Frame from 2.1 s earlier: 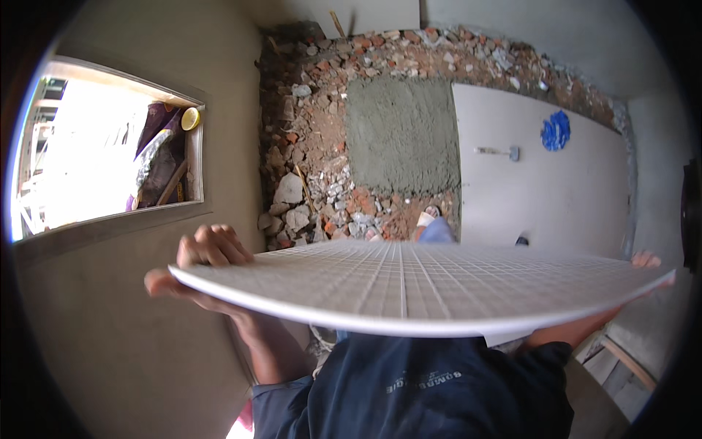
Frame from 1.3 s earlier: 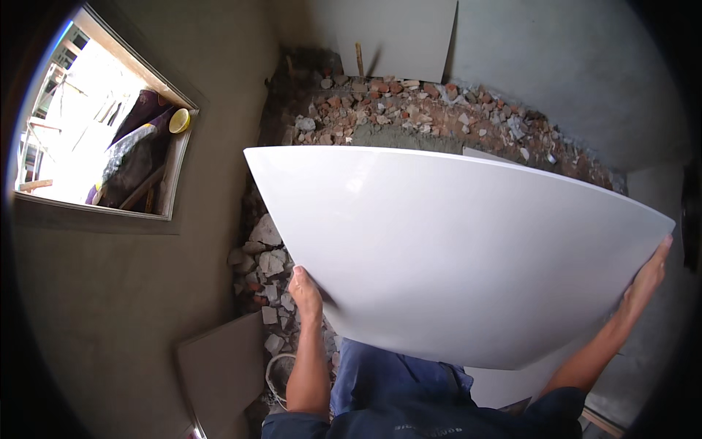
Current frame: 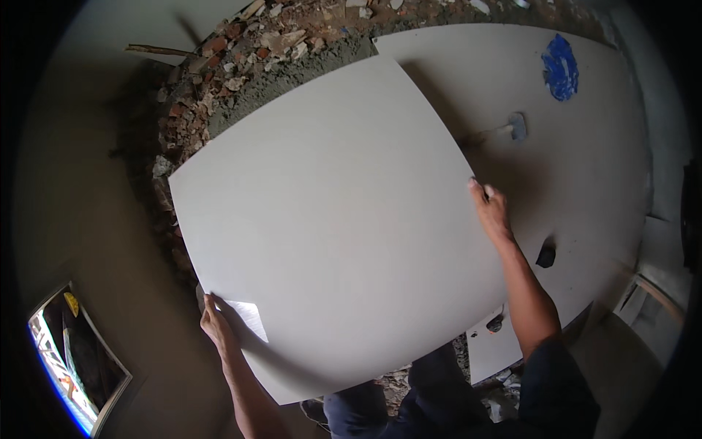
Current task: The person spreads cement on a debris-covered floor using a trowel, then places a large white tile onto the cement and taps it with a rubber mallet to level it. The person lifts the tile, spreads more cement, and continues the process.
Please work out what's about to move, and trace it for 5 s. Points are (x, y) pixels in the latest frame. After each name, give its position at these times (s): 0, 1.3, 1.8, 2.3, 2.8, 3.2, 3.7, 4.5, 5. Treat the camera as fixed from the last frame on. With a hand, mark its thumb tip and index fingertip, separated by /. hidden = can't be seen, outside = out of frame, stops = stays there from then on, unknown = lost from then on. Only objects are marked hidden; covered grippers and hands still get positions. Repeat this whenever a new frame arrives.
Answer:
large white floor tile: (342, 225) (330, 156) stops
rubber mallet: (500, 132) (500, 132) (500, 132) (500, 132) (500, 132) (500, 132) (500, 132) (509, 124) (517, 172)
left hand: (206, 299)/(221, 308) (207, 208)/(205, 210) (217, 198)/(220, 203) (215, 193)/(221, 199) (213, 192)/(217, 198) (216, 191)/(217, 203) (265, 178)/(243, 162) (305, 247)/(287, 227) (320, 219)/(298, 189)
right hand: (471, 186)/(479, 197) (418, 133)/(426, 136) (419, 133)/(426, 134) (405, 164)/(421, 148) (392, 179)/(410, 157) (390, 179)/(408, 156) (392, 177)/(411, 154) (486, 129)/(503, 131) (501, 204)/(499, 207)

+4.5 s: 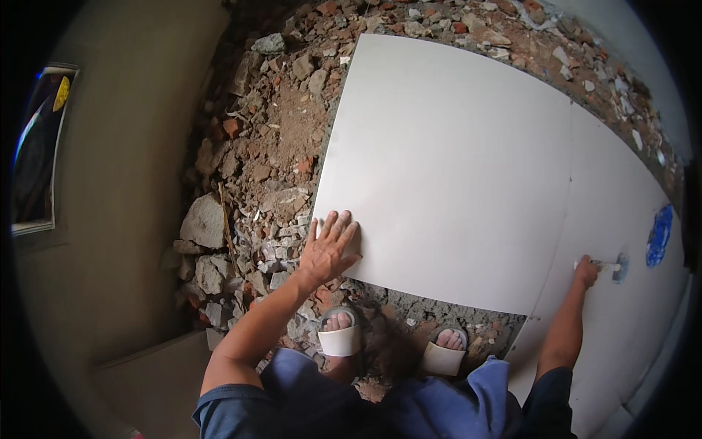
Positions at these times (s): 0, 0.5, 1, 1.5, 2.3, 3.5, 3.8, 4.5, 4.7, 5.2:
rubber mallet: (605, 264) (595, 317) (523, 289) (502, 299) (503, 313) (476, 313) (469, 319) (460, 310) (464, 301) (484, 309)
left hand: (362, 257)/(357, 220) (407, 240)/(407, 187) (461, 262)/(457, 205) (447, 258)/(446, 201) (463, 283)/(473, 226) (440, 279)/(438, 221) (425, 278)/(425, 219) (412, 272)/(413, 215) (411, 268)/(411, 215) (428, 272)/(413, 219)
right hand: (587, 257)/(595, 268) (565, 337)/(560, 338) (502, 323)/(506, 323) (477, 330)/(484, 330) (471, 340)/(473, 343) (462, 341)/(471, 341) (459, 338)/(468, 337) (452, 336)/(464, 336) (450, 336)/(461, 336) (466, 335)/(478, 340)

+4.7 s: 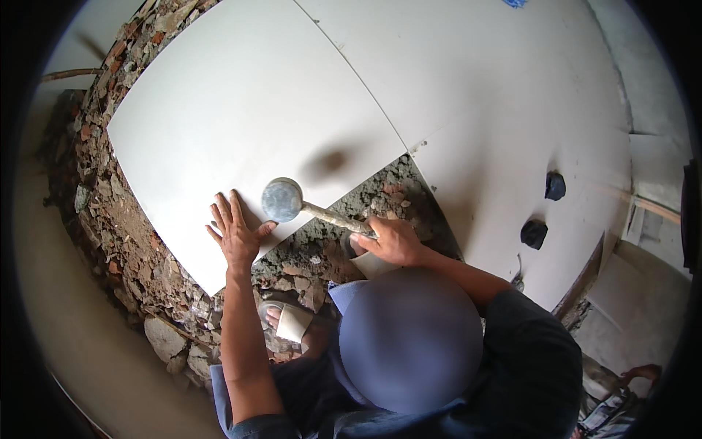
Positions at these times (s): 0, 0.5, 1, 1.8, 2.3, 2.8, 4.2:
rubber mallet: (311, 210) (336, 196) (343, 201) (358, 156) (360, 144) (345, 141) (303, 162)
left hand: (273, 224)/(230, 193) (286, 213)/(234, 193) (290, 212)/(240, 189) (277, 225)/(220, 225) (276, 220)/(220, 218) unknown
right hand: (358, 239)/(372, 228) (369, 225)/(388, 218) (370, 225)/(385, 217) (360, 193)/(366, 181) (368, 192)/(378, 179) (352, 187)/(364, 180) (337, 203)/(343, 188)

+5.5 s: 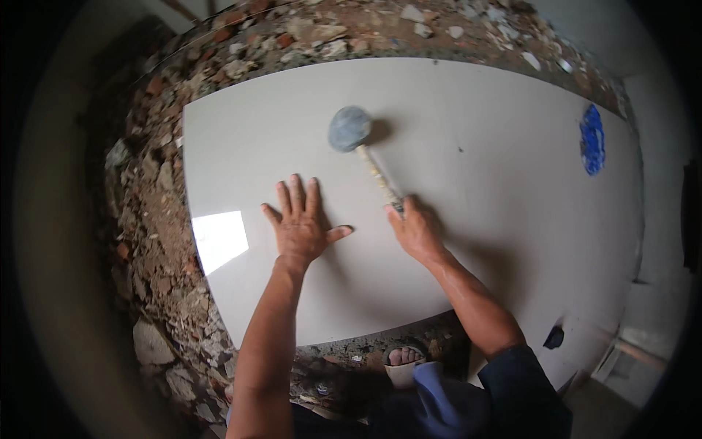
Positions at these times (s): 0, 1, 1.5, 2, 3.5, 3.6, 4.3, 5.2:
rubber mallet: (366, 159) (343, 174) (436, 173) (426, 197) (370, 289) (349, 294) (394, 264) (405, 310)
right hand: (389, 205)/(405, 209) (376, 216)/(386, 213) (423, 234)/(424, 233) (434, 256)/(442, 252) (383, 321)/(396, 322) (375, 326)/(392, 324) (405, 309)/(410, 313) (401, 338)/(411, 331)

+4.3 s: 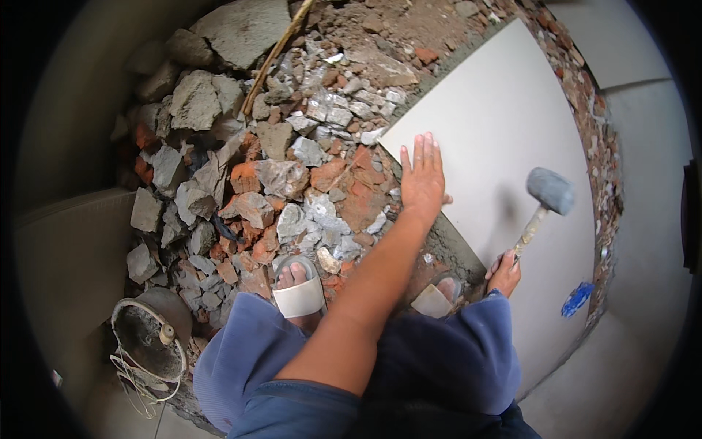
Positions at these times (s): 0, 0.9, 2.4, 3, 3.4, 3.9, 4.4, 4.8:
rubber mallet: (535, 221) (496, 254) (494, 242) (546, 188) (558, 150) (560, 132) (570, 149) (565, 164)
left hand: (449, 201)/(433, 142) (435, 197)/(416, 134) (434, 197)/(439, 137) (497, 181)/(502, 128) (503, 178)/(512, 124) unknown
right hand: (507, 252)/(497, 259) (480, 270)/(481, 272) (485, 269)/(484, 273) (534, 214)/(529, 221) (543, 179)/(540, 191) (548, 158)/(543, 172) (560, 173)/(551, 185) (552, 187)/(545, 197)

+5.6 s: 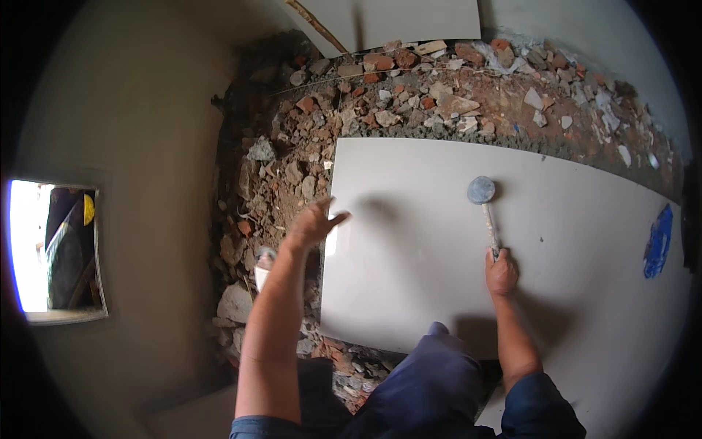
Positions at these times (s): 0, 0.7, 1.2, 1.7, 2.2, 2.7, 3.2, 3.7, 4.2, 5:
rubber mallet: (487, 215) (516, 243) (507, 244) (508, 244) (508, 243) (509, 244) (507, 242) (498, 233) (478, 218) (498, 199)
left hand: (349, 215)/(330, 196) outside outside outside outside outside (318, 60)/(314, 46) (357, 245)/(376, 202) (344, 242)/(335, 204) (400, 338)/(383, 301)
right hand: (489, 251)/(500, 258) (505, 268)/(516, 270) (497, 266)/(512, 271) (498, 266)/(514, 270) (498, 265)/(514, 270) (498, 265)/(513, 272) (497, 265)/(512, 271) (489, 262)/(501, 267) (478, 254)/(494, 259) (499, 239)/(519, 241)

